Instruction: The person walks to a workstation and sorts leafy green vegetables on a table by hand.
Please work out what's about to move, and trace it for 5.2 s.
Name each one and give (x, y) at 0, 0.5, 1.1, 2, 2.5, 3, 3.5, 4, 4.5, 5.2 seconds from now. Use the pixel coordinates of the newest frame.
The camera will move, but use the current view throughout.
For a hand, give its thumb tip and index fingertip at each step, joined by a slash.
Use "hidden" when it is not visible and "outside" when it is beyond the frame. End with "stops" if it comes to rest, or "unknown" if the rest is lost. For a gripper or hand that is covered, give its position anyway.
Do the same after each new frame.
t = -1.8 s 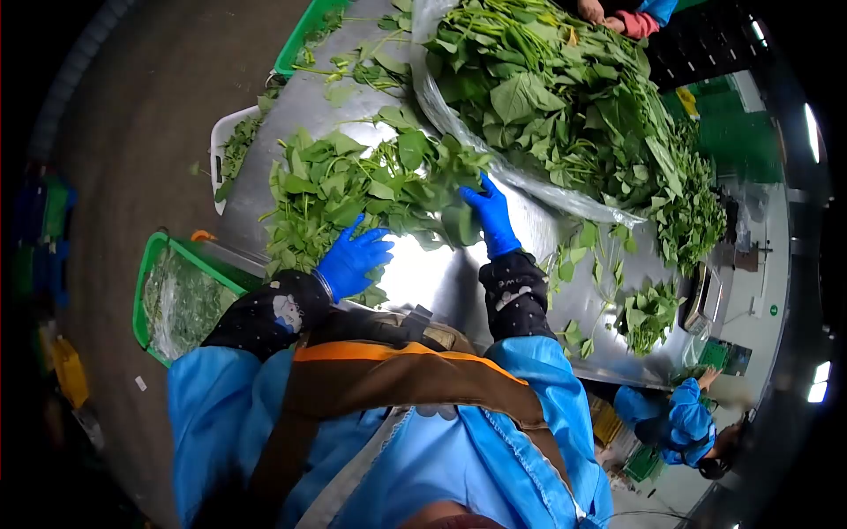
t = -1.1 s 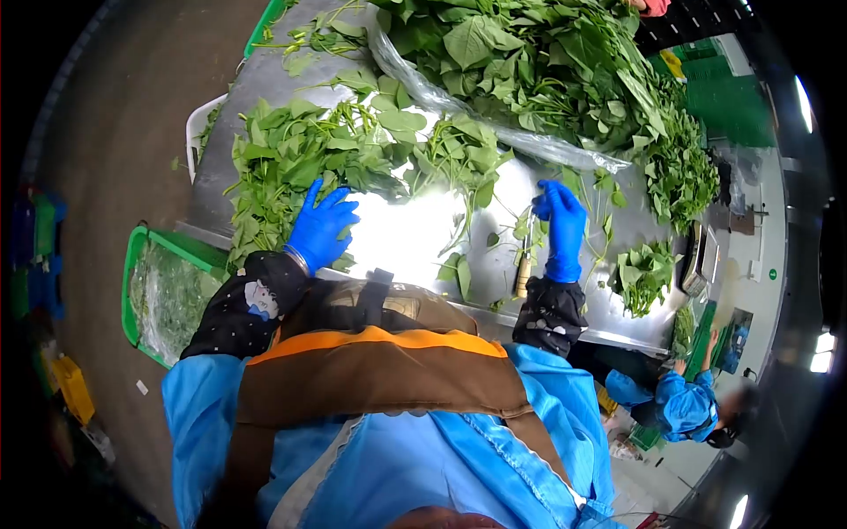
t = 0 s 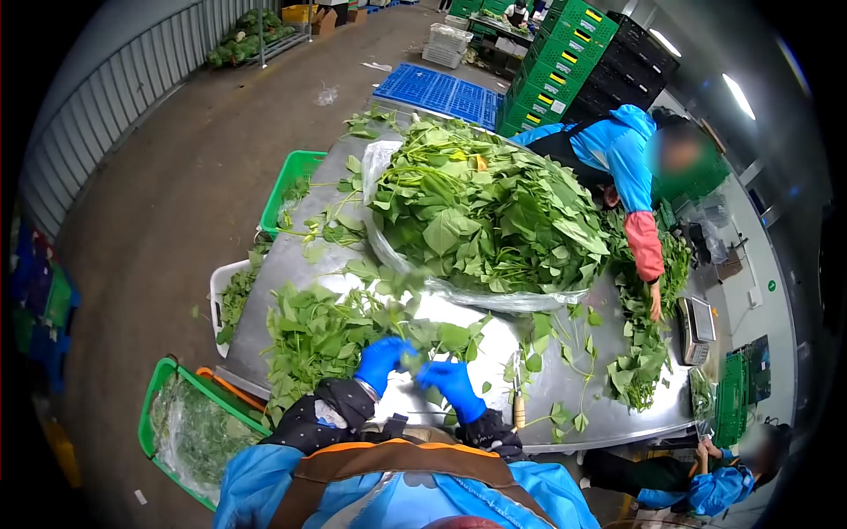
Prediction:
small bunch of leafy stems: (417, 324) (420, 314) (412, 313) (390, 331) (397, 334) (378, 318) (352, 306) (330, 301) (306, 290) (359, 333)
left hand: (404, 346)/(407, 344) (425, 367)/(422, 359) (415, 356)/(420, 349) (422, 360)/(426, 356) (417, 368)/(425, 370) (394, 339)/(410, 336) (386, 308)/(413, 307) (358, 290)/(387, 288) (343, 285)/(371, 285) (418, 365)/(431, 370)
right hand: (419, 377)/(417, 375) (428, 345)/(426, 343) (439, 353)/(433, 351) (446, 378)/(451, 374) (448, 366)/(440, 364) (445, 367)/(442, 365) (411, 386)/(410, 396) (416, 371)/(426, 332) (412, 390)/(410, 377) (405, 385)/(398, 373)

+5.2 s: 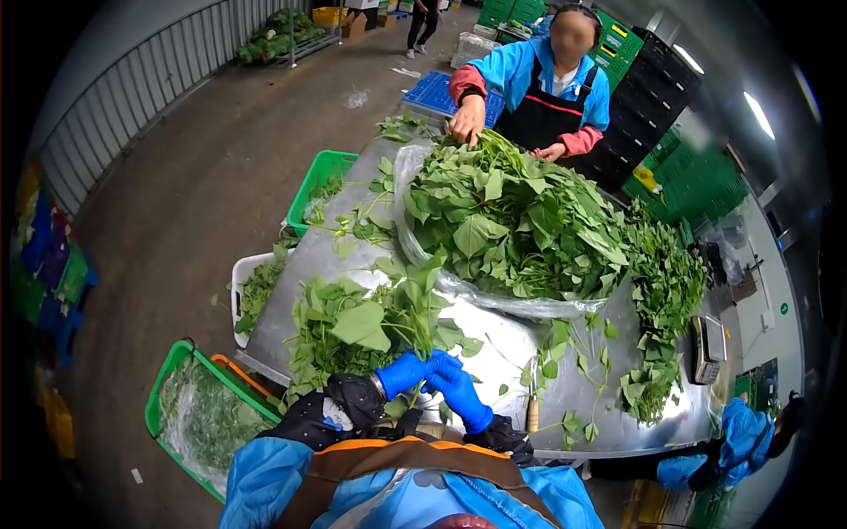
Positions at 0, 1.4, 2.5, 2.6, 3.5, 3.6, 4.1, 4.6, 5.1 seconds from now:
wooden-handled curved knife: (533, 402) (533, 402) (508, 394) (496, 387) (497, 378) (498, 378) (504, 387) (510, 392) (510, 392)
small bunch of leafy stems: (397, 317) (653, 391) (663, 400) (663, 400) hidden hidden hidden hidden hidden
pile of leaf scraps: (324, 337) (324, 337) (349, 331) (350, 330) (291, 249) (287, 257) (263, 283) stops
left hand: (444, 358)/(455, 364) (532, 412)/(530, 413) (389, 386)/(368, 347) (383, 381)/(365, 343) (255, 261)/(237, 234) (250, 261)/(230, 233) (361, 315)/(362, 290) (374, 341)/(376, 316) (374, 329)/(376, 307)
right hand: (429, 377)/(423, 366) (629, 424)/(634, 423) (501, 406)/(517, 386) (488, 397)/(507, 379) (479, 382)/(490, 375) (482, 381)/(491, 375) (486, 393)/(507, 385) (595, 267)/(610, 246) (490, 142)/(496, 127)

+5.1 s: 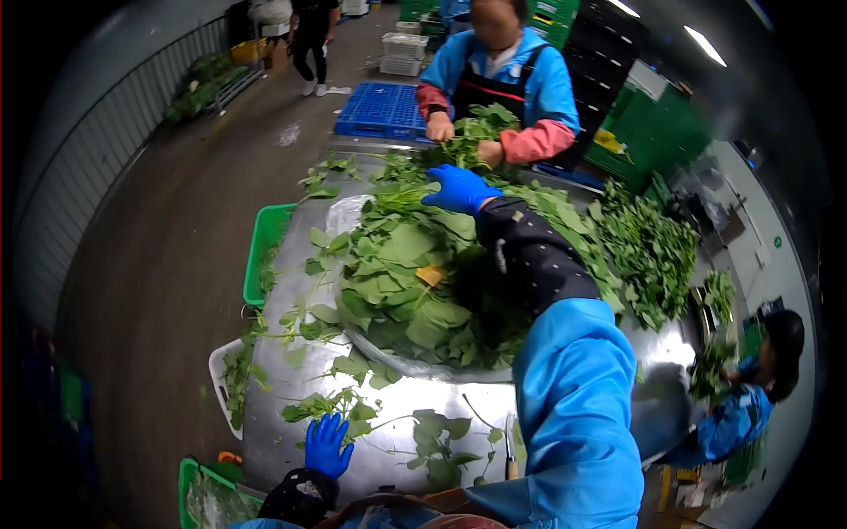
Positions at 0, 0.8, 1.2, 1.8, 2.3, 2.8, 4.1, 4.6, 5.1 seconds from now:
wooden-handled curved knife: (511, 456) (511, 456) (511, 456) (511, 456) (511, 456) (511, 456) (511, 456) (512, 457) (525, 438)
large bunch of leafy greens: (443, 225) (418, 223) (442, 184) (493, 194) (514, 211) (448, 397) (345, 476) (320, 458) (311, 450)
left hand: (352, 447)/(346, 425) (349, 444)/(344, 422) (349, 445)/(343, 424) (348, 437)/(338, 418) (503, 248)/(494, 213) (406, 458)/(405, 415) (344, 462)/(344, 446) (364, 472)/(361, 457) (356, 467)/(357, 452)
right hand: (424, 201)/(429, 173) (403, 221)/(411, 209) (437, 163)/(433, 144) (516, 157)/(500, 129) (543, 194)/(538, 180) (466, 381)/(454, 348) (359, 511)/(351, 472) (510, 468)/(511, 457) (520, 468)/(528, 466)

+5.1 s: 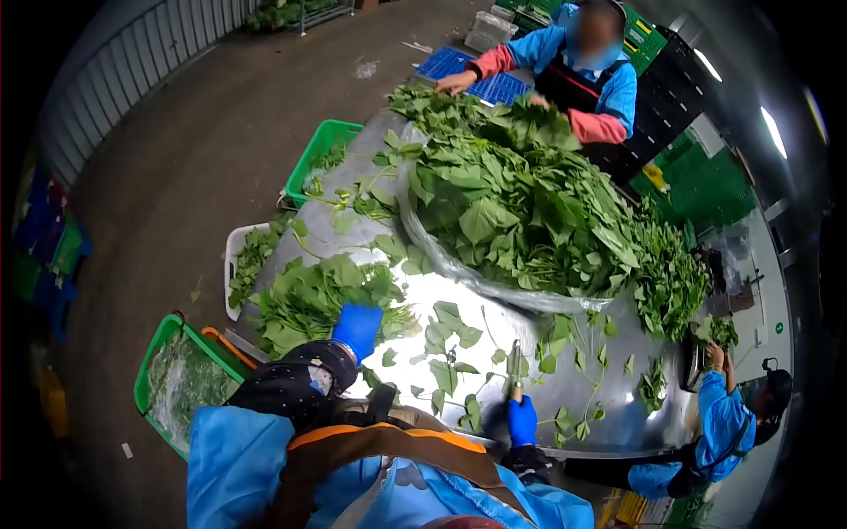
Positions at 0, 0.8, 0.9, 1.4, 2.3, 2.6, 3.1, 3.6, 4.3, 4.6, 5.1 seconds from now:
wooden-handled curved knife: (516, 384) (424, 346) (420, 347) (431, 361) (517, 354) (514, 347) stops
large bunch of leafy greens: (328, 304) (327, 316) (329, 316) (332, 317) (368, 295) (407, 309) (393, 303) (397, 304) (376, 307) stops
left hand: (367, 333)/(374, 318) (375, 336)/(375, 327) (375, 337)/(376, 328) (375, 341)/(378, 328) (390, 284)/(386, 259) (413, 319)/(418, 293) (360, 346)/(359, 334) (369, 339)/(378, 315) (375, 337)/(382, 334) (349, 334)/(355, 329) (253, 339)/(268, 326)
right hand: (512, 399)/(517, 402) (413, 361)/(422, 349) (409, 358)/(416, 349) (432, 382)/(425, 368) (501, 361)/(512, 349) (435, 332)/(423, 315) (455, 342)/(454, 337) (437, 354)/(437, 350) (398, 369)/(399, 360) (357, 343)/(348, 343) (339, 371)/(336, 366)

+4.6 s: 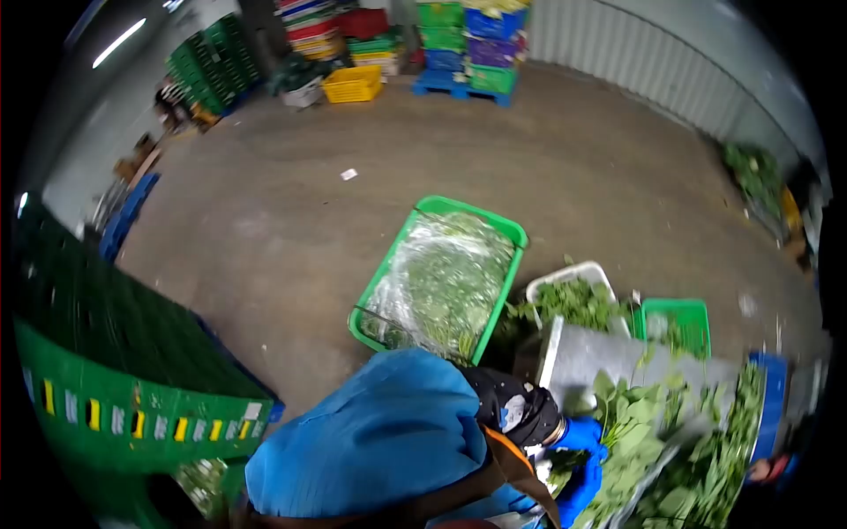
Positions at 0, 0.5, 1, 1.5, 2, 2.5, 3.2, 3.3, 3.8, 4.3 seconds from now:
small bunch of leafy stems: hidden (604, 322) (623, 364) (597, 394) (576, 402) (609, 393) (573, 372) (578, 374) (602, 383) (608, 395)
left hand: (608, 450)/(607, 450) (617, 384)/(620, 388) (625, 384)/(628, 394) (599, 428)/(601, 442) (566, 425)/(555, 440) (598, 449)/(596, 457) (577, 411)/(571, 423) (583, 413)/(578, 425) (602, 427)/(593, 440) (600, 443)/(596, 452)
right hand: (595, 454)/(590, 445) (585, 454)/(584, 448) (594, 448)/(624, 432) (559, 459)/(554, 451) (578, 478)/(570, 486) (601, 485)/(603, 481) (582, 476)/(576, 485) (598, 491)/(593, 492) (621, 515)/(619, 511) (617, 524)/(621, 513)

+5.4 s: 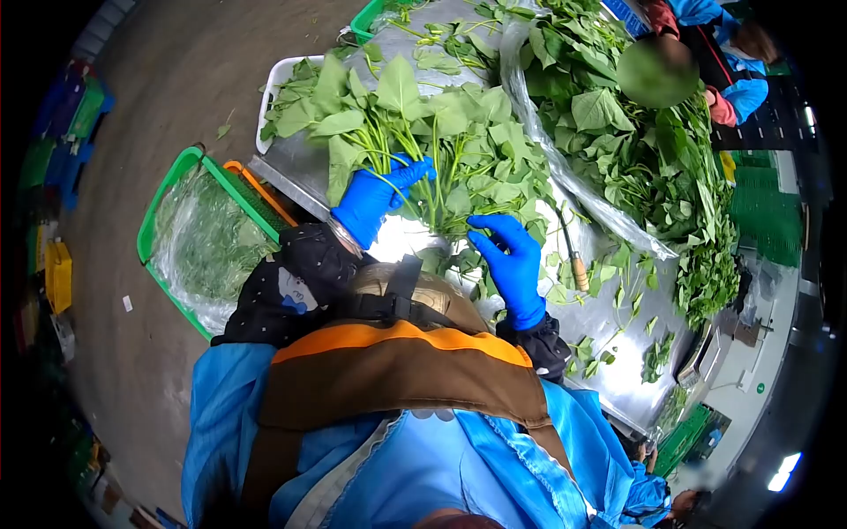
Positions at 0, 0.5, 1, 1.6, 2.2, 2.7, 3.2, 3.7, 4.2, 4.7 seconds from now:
small bunch of leafy stems: (364, 130) (287, 100) (328, 107) (272, 71) (340, 144) (390, 129) (391, 133) (314, 100) (346, 130) (350, 141)
left hand: (423, 165)/(428, 166) (342, 121)/(356, 120) (401, 153)/(397, 158) (294, 133)/(298, 133) (375, 171)/(391, 172) (427, 172)/(432, 176) (434, 186)/(432, 189) (353, 128)/(369, 142) (386, 163)/(408, 155) (391, 161)/(416, 178)
right hand: (468, 240)/(474, 219) (430, 222)/(427, 221) (410, 191)/(400, 199) (515, 164)/(504, 158) (459, 180)/(472, 188) (444, 186)/(439, 191) (437, 209)/(434, 206) (436, 238)/(440, 240) (459, 203)/(445, 193) (400, 234)/(401, 228)

